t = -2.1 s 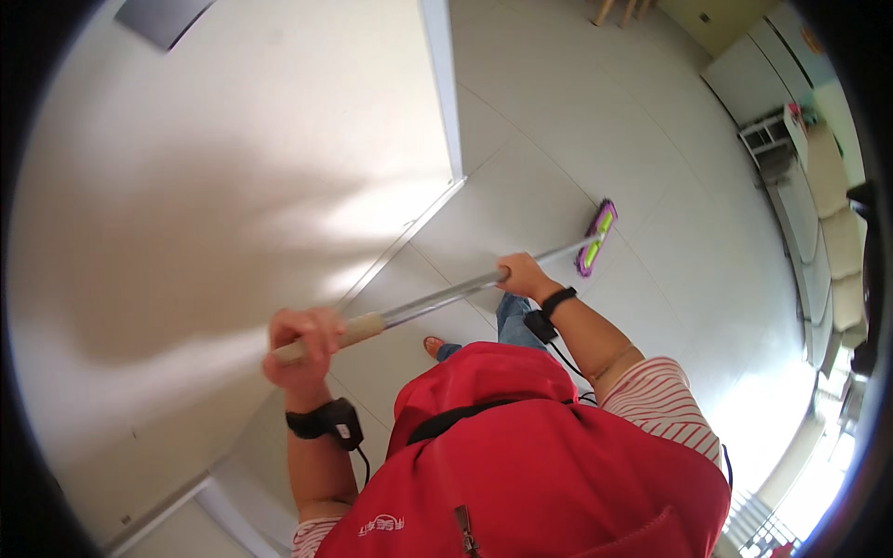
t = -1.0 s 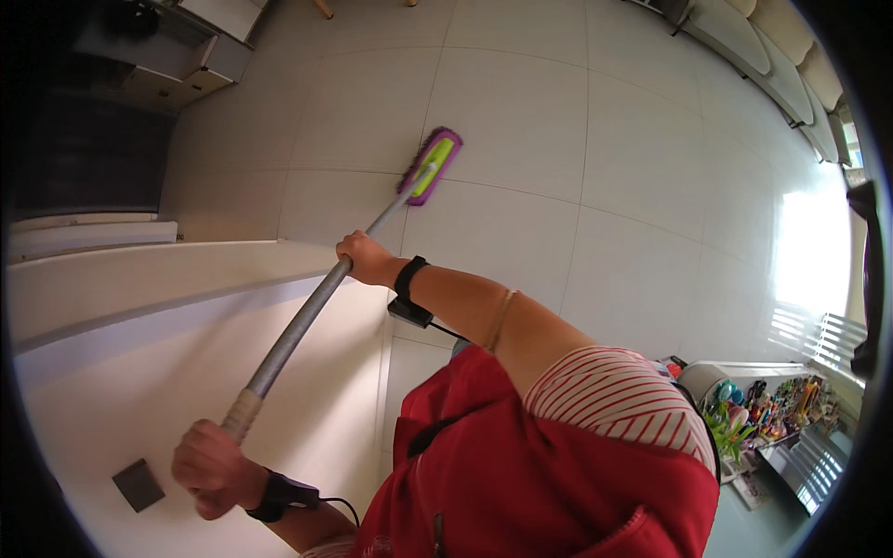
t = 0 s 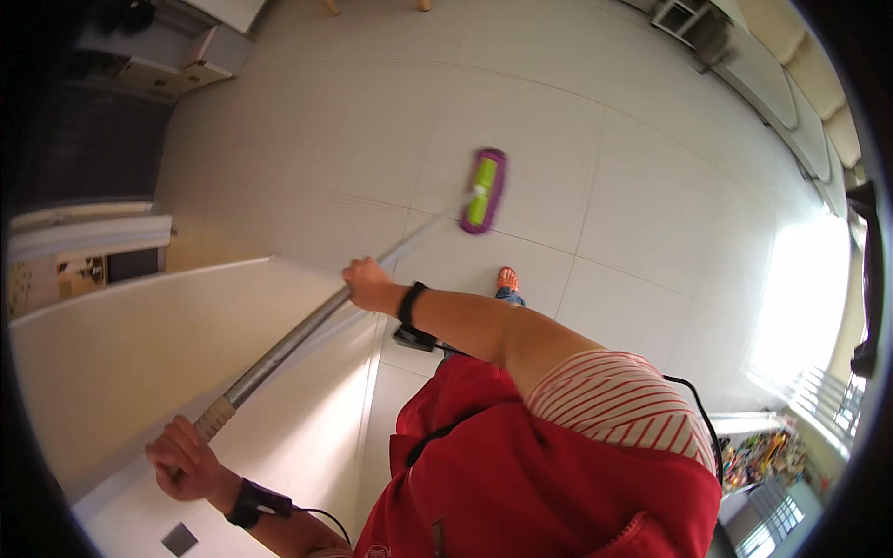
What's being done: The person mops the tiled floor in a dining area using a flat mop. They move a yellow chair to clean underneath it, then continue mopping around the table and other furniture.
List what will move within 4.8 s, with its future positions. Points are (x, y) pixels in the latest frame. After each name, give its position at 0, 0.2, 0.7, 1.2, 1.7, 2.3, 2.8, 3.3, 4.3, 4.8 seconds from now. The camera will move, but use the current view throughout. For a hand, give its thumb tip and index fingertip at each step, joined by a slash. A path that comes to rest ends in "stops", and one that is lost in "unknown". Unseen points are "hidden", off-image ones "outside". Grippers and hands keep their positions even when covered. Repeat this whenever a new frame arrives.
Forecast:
flat mop with purple and green head: (329, 307) (298, 283) (427, 259) (351, 215) (237, 189) (371, 149) (255, 132) (331, 185) (312, 163) (357, 87)
left hand: (155, 464)/(179, 471) (211, 484)/(223, 477) (202, 341)/(223, 355) (142, 256)/(156, 271) (88, 330)/(95, 331) (190, 171)/(200, 178) (61, 200)/(67, 188) (176, 302)/(188, 309) (127, 270)/(137, 283) (132, 142)/(145, 129)
right hand: (353, 290)/(351, 287) (305, 276)/(309, 268) (449, 260)/(459, 253) (398, 229)/(398, 227) (264, 199)/(265, 193) (418, 186)/(419, 175) (275, 161)/(279, 151) (369, 200)/(368, 196) (335, 189)/(336, 181) (371, 124)/(376, 115)

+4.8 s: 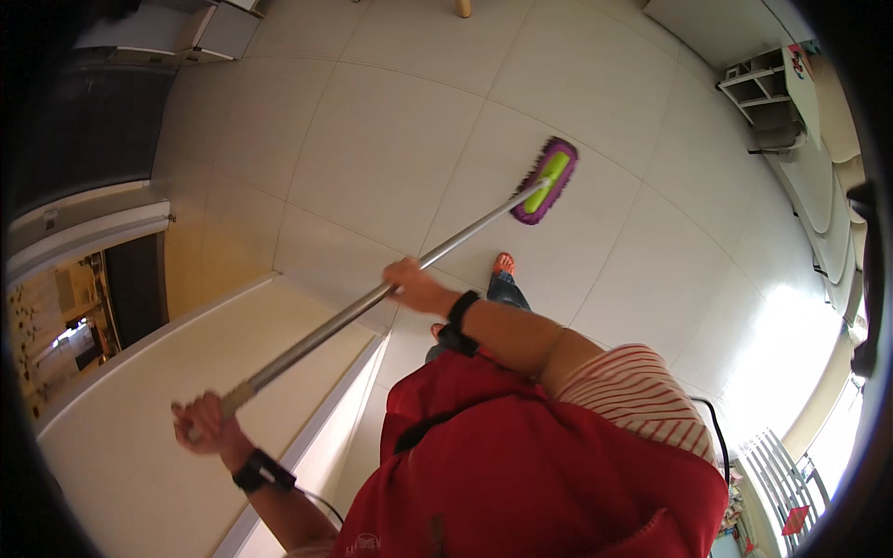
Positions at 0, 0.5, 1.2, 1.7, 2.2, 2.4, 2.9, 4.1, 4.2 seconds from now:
flat mop with purple and green head: (374, 296) (510, 229) (259, 232) (317, 125) (278, 119) (261, 99) outside (314, 26) (310, 36)
left hand: (175, 419)/(184, 414) (355, 263)/(388, 260) (174, 413)/(195, 419) (159, 289)/(171, 272) (127, 277)/(127, 266) (102, 243)/(103, 229) (187, 17)/(197, 15) (204, 98)/(217, 96) (194, 119)/(205, 119)
right hand: (387, 298)/(392, 288) (545, 227)/(545, 221) (287, 230)/(285, 232) (363, 138)/(358, 141) (325, 131)/(323, 133) (301, 116)/(297, 119) outside (368, 33)/(361, 33) (361, 46)/(354, 45)

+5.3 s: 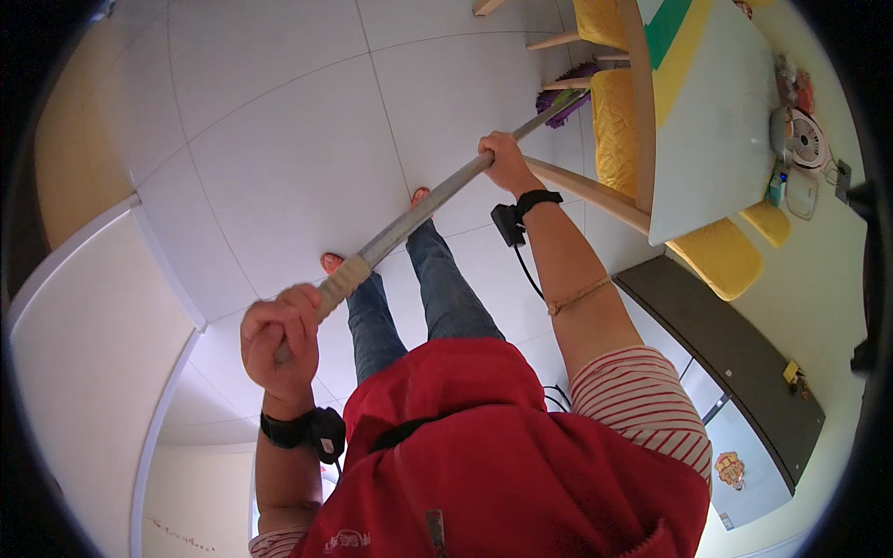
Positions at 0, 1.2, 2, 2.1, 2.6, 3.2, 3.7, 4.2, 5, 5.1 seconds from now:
flat mop with purple and green head: (462, 176) (247, 343) (466, 495) (380, 483) (352, 455) (556, 344) (663, 287) (613, 328) (723, 257) (729, 262)
right hand: (482, 161)/(483, 157) (289, 294)/(281, 271) (339, 316)/(310, 321) (326, 353)/(300, 352) (347, 404)/(351, 397) (554, 303)/(553, 303) (658, 258)/(655, 258) (591, 314)/(588, 309) (703, 231)/(700, 231) (708, 237)/(705, 237)

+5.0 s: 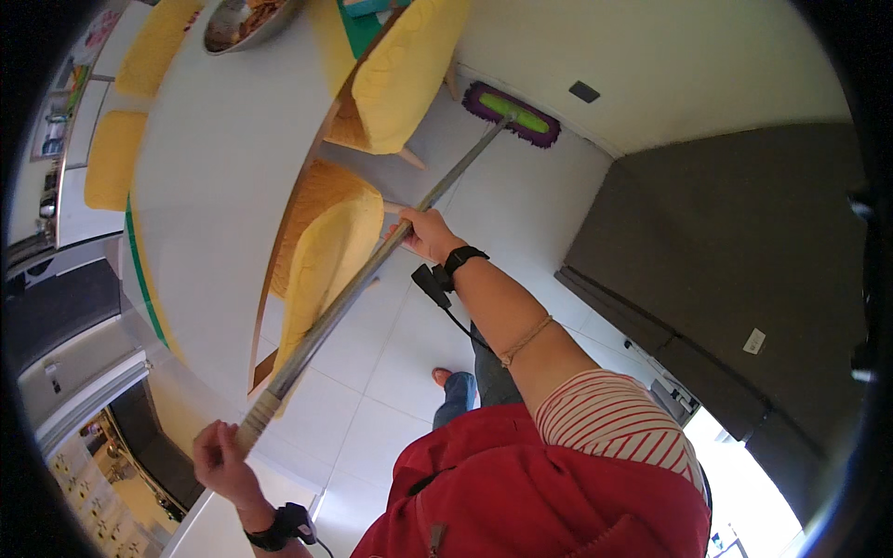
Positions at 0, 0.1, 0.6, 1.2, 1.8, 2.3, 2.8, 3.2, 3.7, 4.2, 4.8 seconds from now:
flat mop with purple and green head: (386, 247) (394, 240) (429, 297) (457, 282) (382, 455) (391, 455) (448, 382) (429, 409) (360, 437) (418, 437) (437, 412)
left hand: (220, 429)/(218, 427) (211, 425)/(206, 420) (268, 443)/(261, 434) (318, 440)/(310, 435) (269, 553)/(266, 554) outside/(282, 551) (342, 485)/(339, 475) (322, 508)/(322, 498) (187, 547)/(170, 521) (292, 530)/(286, 516) (305, 521)/(302, 509)
right hand: (401, 213)/(401, 218) (412, 208)/(412, 214) (449, 268)/(453, 268) (477, 243)/(481, 249) (396, 405)/(399, 407) (404, 405)/(403, 407) (461, 321)/(463, 325) (447, 351)/(447, 357) (377, 386)/(383, 398) (437, 363)/(440, 373) (449, 342)/(451, 347)

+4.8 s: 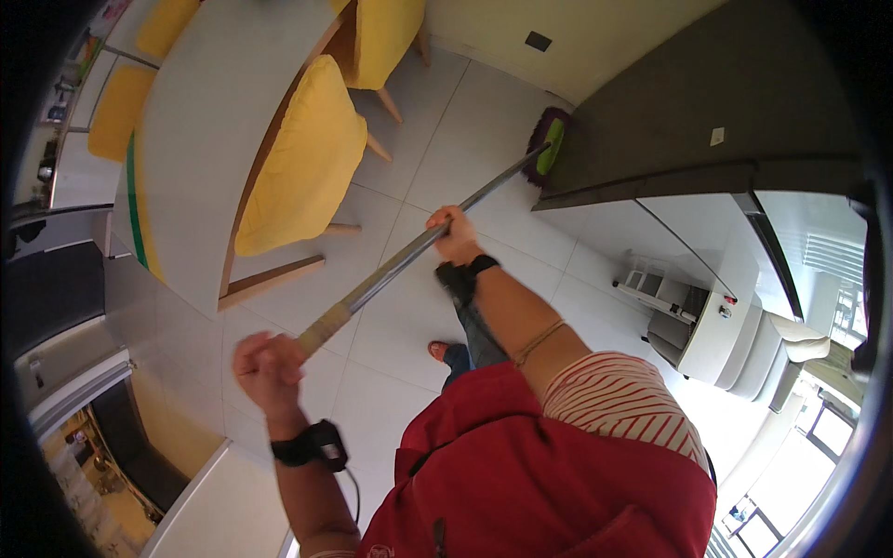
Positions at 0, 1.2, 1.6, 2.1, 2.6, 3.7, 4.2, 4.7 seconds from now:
flat mop with purple and green head: (420, 243) (375, 258) (348, 320) (407, 256) (377, 263) (338, 419) (472, 266) (451, 264)
left hand: (247, 365)/(247, 344) (179, 427)/(186, 414) (164, 438)/(162, 415) (241, 380)/(250, 365) (204, 387)/(210, 370) (245, 557)/(230, 541) (377, 407)/(385, 394) (299, 416)/(312, 396)
right hand: (430, 213)/(433, 217) (392, 222)/(393, 229) (378, 271)/(377, 279) (433, 223)/(433, 230) (399, 234)/(395, 240) (347, 369)/(349, 373) (485, 219)/(484, 224) (466, 232)/(463, 237)

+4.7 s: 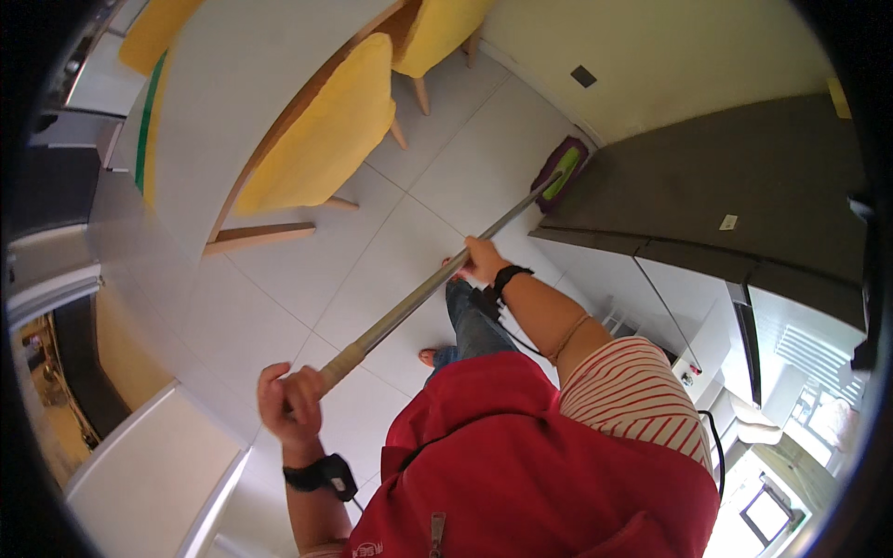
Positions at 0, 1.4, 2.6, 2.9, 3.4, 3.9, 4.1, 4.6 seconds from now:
flat mop with purple and green head: (445, 272) (381, 325) (337, 538) (289, 508) (243, 482) (203, 473) (193, 471) (189, 446)
yellow chair with wooden legs: (324, 139) (324, 139) (324, 139) (324, 139) (323, 149) (410, 192) (456, 229) (485, 251)
left hand: (267, 387)/(285, 371) (299, 478)/(289, 461) outside outside outside (137, 547)/(137, 542) (122, 531)/(122, 526) (105, 511)/(104, 505)
right hand: (463, 242)/(460, 246) (406, 271)/(407, 268) (333, 497)/(346, 501) (323, 363)/(309, 349) (303, 132)/(300, 129) (505, 205)/(498, 202) (574, 282)/(571, 278) (620, 323)/(616, 319)

